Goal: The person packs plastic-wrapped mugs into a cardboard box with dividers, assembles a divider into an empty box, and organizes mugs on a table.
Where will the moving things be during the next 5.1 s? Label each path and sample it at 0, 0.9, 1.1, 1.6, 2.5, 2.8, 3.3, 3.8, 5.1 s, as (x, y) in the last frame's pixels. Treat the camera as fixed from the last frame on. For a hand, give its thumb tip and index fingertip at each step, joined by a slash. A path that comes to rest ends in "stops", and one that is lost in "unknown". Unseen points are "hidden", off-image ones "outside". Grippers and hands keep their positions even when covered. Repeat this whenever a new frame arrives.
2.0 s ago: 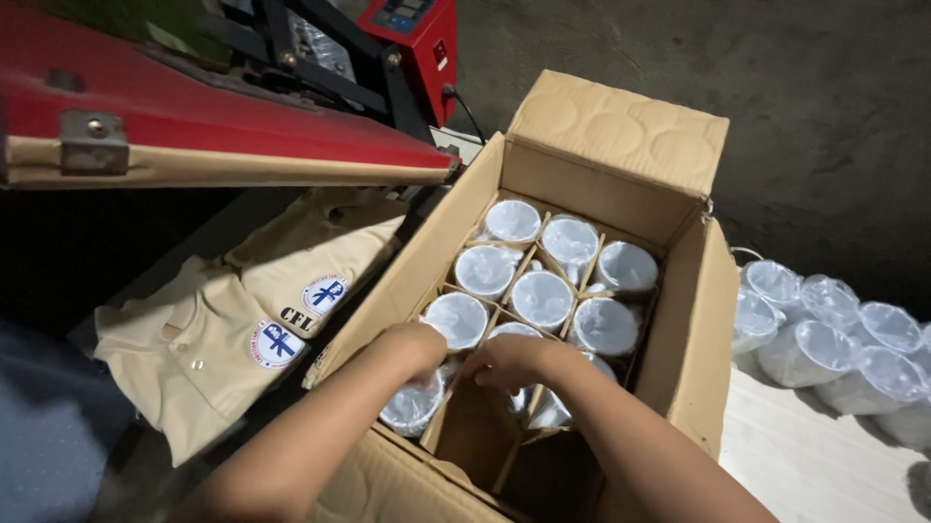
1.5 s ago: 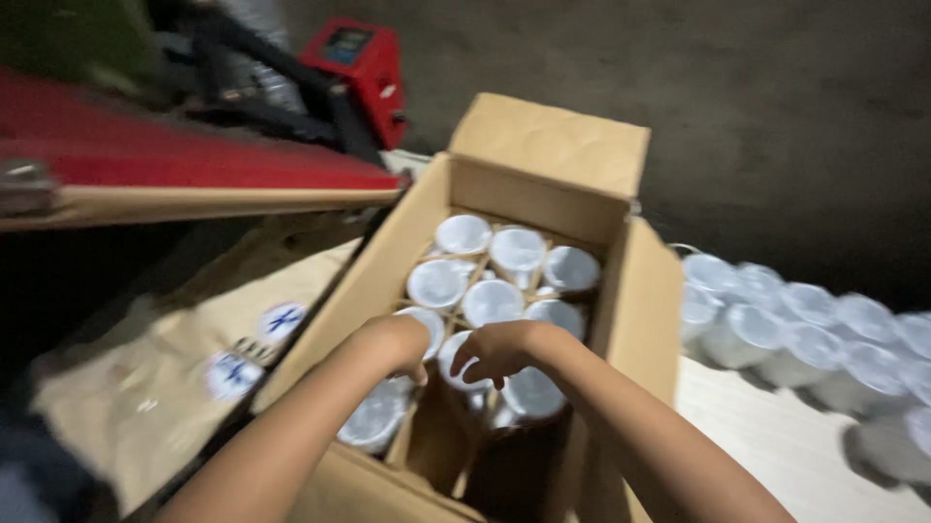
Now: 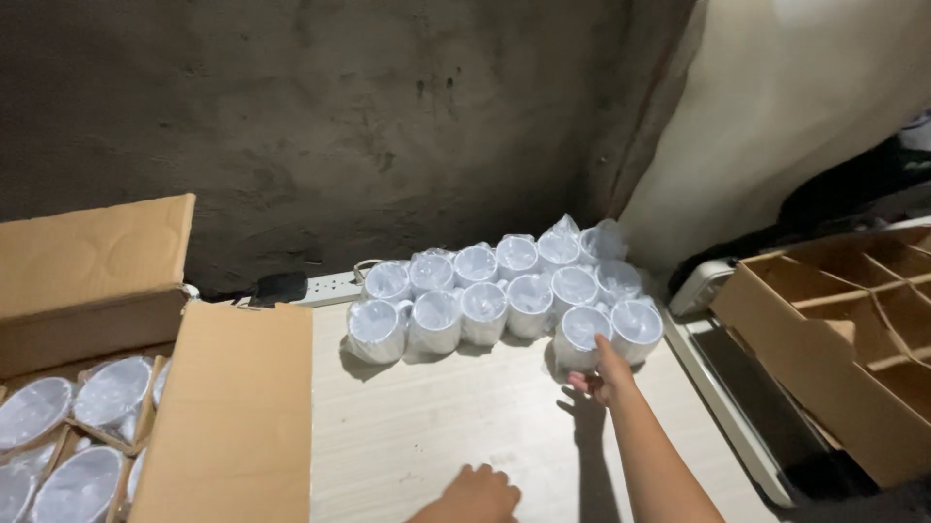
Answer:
plastic-wrapped white mug: (580, 337) (575, 370) (549, 376) (419, 343) outside outside outside outside outside
left hand: outside/(503, 504) (553, 455)/(540, 432) (539, 405)/(508, 371) (419, 326)/(398, 291) outside/(7, 518) outside outside outside outside
right hand: (597, 334)/(595, 349) (583, 385)/(577, 365) (564, 394)/(555, 369) (456, 348)/(443, 325) outside outside outside outside outside

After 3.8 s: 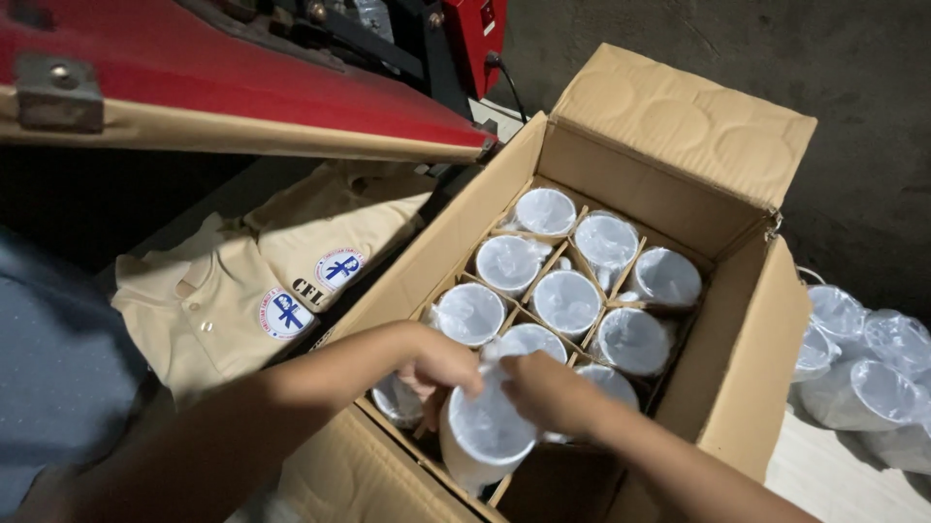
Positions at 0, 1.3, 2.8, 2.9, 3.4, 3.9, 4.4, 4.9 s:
plastic-wrapped white mug: (487, 429) (478, 457) (477, 461) (485, 442) stops
open cardboard box of mugs: (556, 320) (556, 320) (556, 320) (556, 320) (569, 329) (553, 326) (574, 301) (588, 290)
left hand: (478, 400)/(483, 414) (459, 413)/(462, 413) (487, 428)/(487, 391) (489, 425)/(485, 380) (571, 264)/(553, 247) (477, 228)/(454, 213) (503, 194)/(489, 179) (510, 180)/(502, 168)
right hand: (503, 391)/(505, 384) (511, 426)/(508, 419) (517, 459)/(521, 450) (529, 445)/(517, 432) (704, 397)/(719, 413) (725, 397)/(729, 411) (758, 335)/(752, 352) (775, 313)/(766, 332)

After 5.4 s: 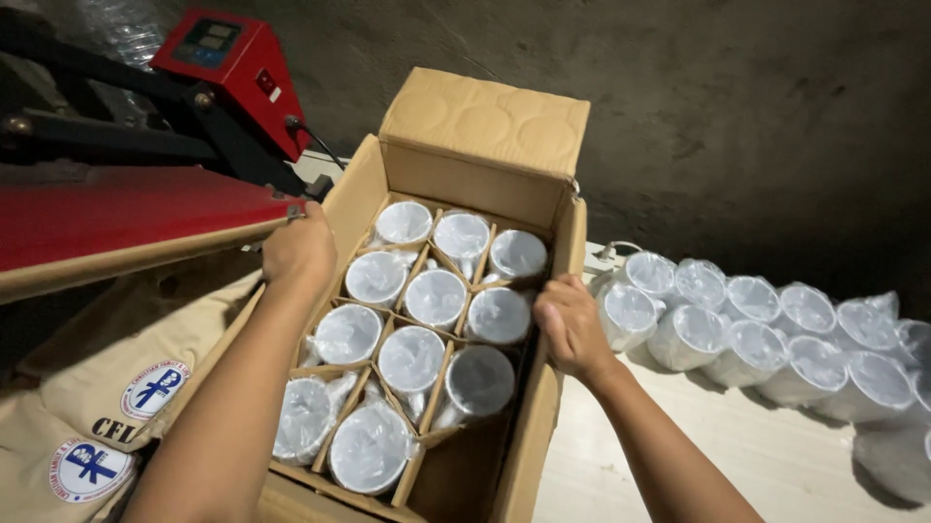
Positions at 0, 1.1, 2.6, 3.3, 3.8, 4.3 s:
plastic-wrapped white mug: (899, 459) outside (855, 385) (506, 306) (432, 412) (420, 481)
open cardboard box of mugs: (432, 312) (391, 339) stops
left hand: (314, 226)/(307, 216) (815, 482)/(805, 448) (869, 384)/(849, 326) (470, 294)/(496, 249) (407, 376)/(433, 372) (401, 439)/(406, 434)
right hand: (548, 307)/(549, 325) outside (860, 402)/(844, 395) (524, 324)/(511, 285) (434, 385)/(458, 313) (431, 441)/(458, 428)

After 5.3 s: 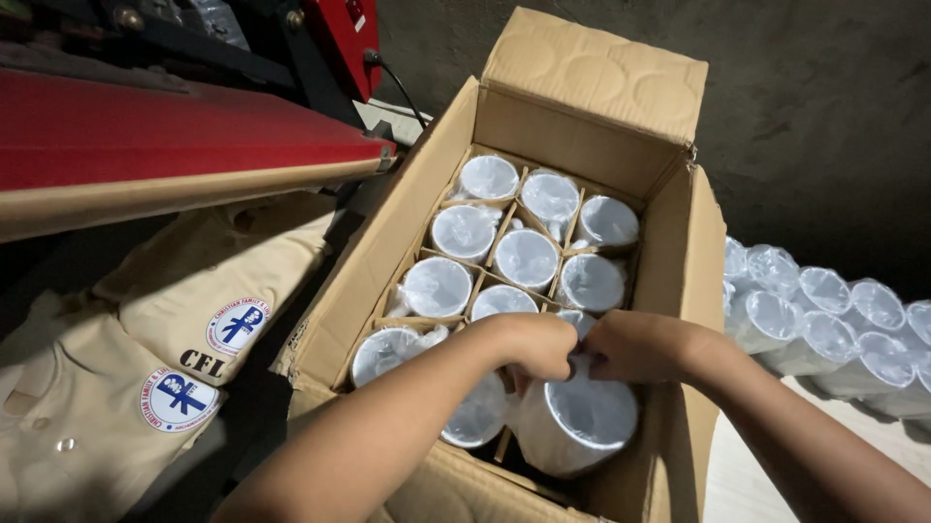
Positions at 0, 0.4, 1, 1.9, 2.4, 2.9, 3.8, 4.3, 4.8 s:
plastic-wrapped white mug: (577, 417) (569, 427) (554, 443) (545, 440) (556, 437) stops
left hand: (552, 371)/(538, 378) (550, 386)/(532, 387) (523, 404)/(504, 411) (526, 393)/(510, 389) (488, 367)/(488, 354) (491, 305)/(494, 298) (487, 281)/(487, 280) (461, 265)/(461, 267) (456, 275)/(457, 277)
right hand: (595, 378)/(604, 366) (584, 391)/(586, 382) (561, 410)/(565, 398) (558, 374)/(581, 366) (557, 382)/(571, 386) (572, 376)/(579, 369) (583, 267)/(584, 268) (532, 212)/(530, 212) (503, 216)/(502, 214)

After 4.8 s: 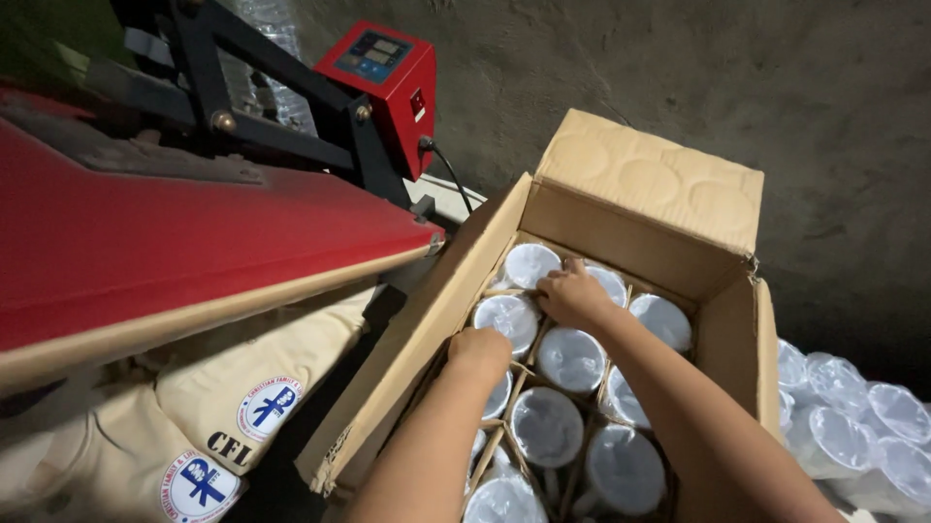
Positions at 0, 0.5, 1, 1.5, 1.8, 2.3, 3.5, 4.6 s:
left hand: (492, 354)/(492, 355) (488, 355)/(491, 354) (487, 359)/(490, 357) (486, 360)/(488, 359) (491, 355)/(493, 354) (488, 360)/(491, 357) (492, 356)/(493, 355) (488, 331)/(487, 332)
right hand: (544, 297)/(543, 294) (538, 297)/(539, 295) (579, 316)/(587, 308) (577, 312)/(581, 312) (618, 316)/(630, 306) (655, 357)/(652, 345) (592, 355)/(599, 349) (512, 346)/(520, 347)

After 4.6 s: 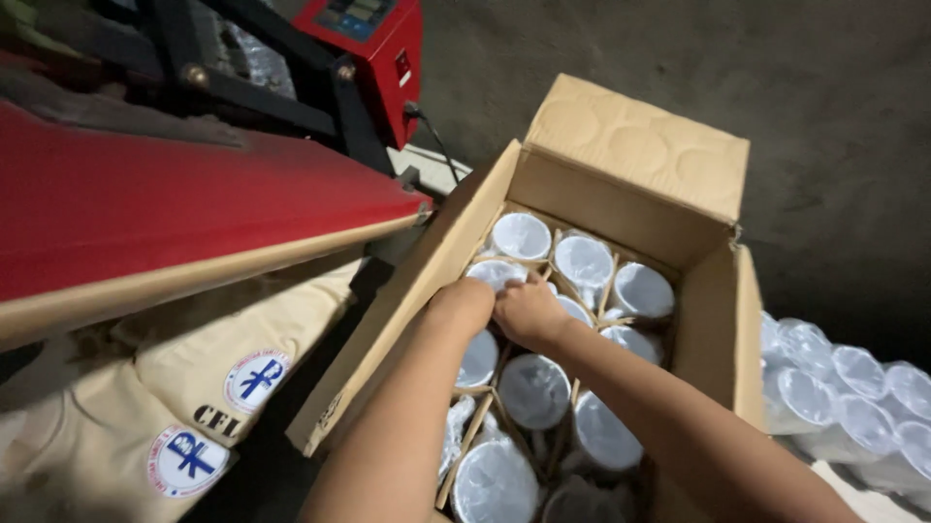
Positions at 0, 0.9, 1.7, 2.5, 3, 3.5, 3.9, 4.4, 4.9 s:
left hand: (479, 305)/(477, 306) (477, 314)/(479, 312) (475, 312)/(479, 312) (475, 322)/(476, 320) (479, 393)/(472, 386) (457, 326)/(458, 324) stops
right hand: (502, 320)/(510, 320) (575, 350)/(580, 348) (593, 380)/(605, 376) (561, 392)/(569, 379) (536, 422)/(543, 418) (522, 398)/(528, 395) (482, 385)/(486, 372) (492, 381)/(498, 383) (503, 384)/(504, 375)

